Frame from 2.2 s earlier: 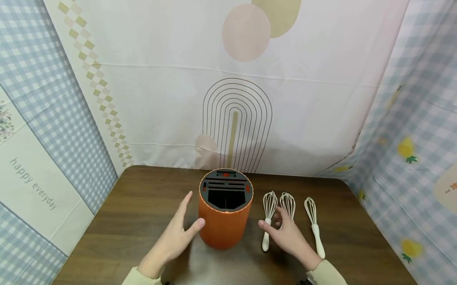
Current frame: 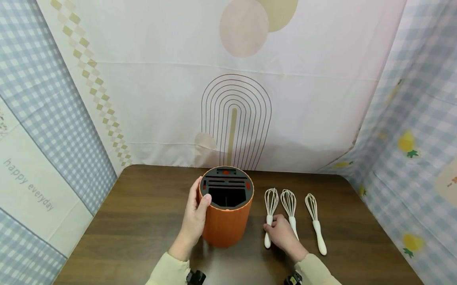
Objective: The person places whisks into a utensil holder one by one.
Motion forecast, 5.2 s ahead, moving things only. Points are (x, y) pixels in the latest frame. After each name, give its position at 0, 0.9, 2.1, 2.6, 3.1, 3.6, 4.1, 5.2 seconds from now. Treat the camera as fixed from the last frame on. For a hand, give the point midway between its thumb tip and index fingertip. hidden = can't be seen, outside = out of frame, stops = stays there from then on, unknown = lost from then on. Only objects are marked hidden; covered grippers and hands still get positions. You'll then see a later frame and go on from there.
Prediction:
white whisk: (270, 216) (268, 214) (283, 185) (280, 167) (260, 168) (252, 163) (246, 168) (228, 188)
right hand: (270, 223) (269, 222) (280, 191) (275, 173) (256, 172) (247, 169) (242, 172) (233, 177)

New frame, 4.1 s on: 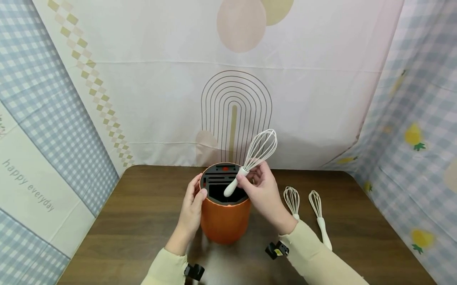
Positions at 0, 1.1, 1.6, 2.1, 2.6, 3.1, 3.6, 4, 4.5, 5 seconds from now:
white whisk: (247, 165) (229, 186) (225, 191) stops
right hand: (243, 169) (234, 174) (237, 176) (269, 182) (289, 199) (296, 208) (296, 215) stops

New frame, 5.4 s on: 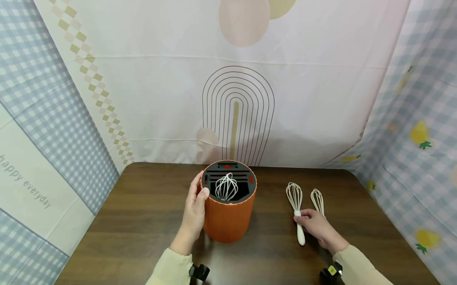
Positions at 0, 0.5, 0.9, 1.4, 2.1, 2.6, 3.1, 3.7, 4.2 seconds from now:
white whisk: (297, 211) (298, 197) (295, 188) (293, 175) (279, 165) (251, 176) (245, 179) (243, 182) (240, 185)
right hand: (297, 216) (297, 200) (293, 192) (290, 178) (274, 164) (251, 174) (249, 175) (250, 173) (248, 177)

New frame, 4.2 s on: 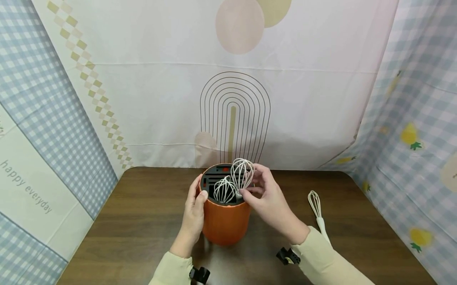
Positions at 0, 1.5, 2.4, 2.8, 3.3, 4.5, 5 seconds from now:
right hand: (246, 179) (238, 186) (272, 192) (298, 200) (318, 207) (320, 221) (319, 224)

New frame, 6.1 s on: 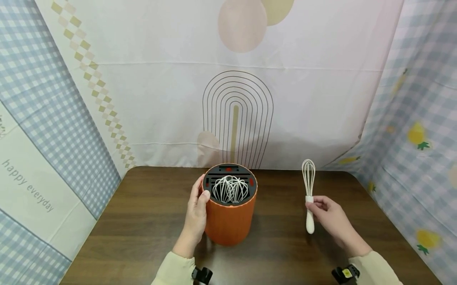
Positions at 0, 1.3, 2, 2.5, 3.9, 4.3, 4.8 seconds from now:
slim white whisk: (309, 196) (290, 166) (276, 164) (259, 166) (245, 177) stops
right hand: (308, 200) (287, 170) (274, 165) (259, 169) (251, 171) (250, 165) (250, 176)

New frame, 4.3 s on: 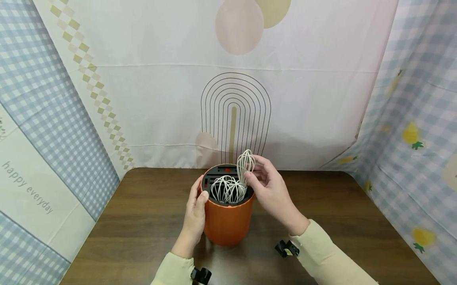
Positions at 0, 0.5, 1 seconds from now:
right hand: (248, 166) (249, 176) (249, 183)

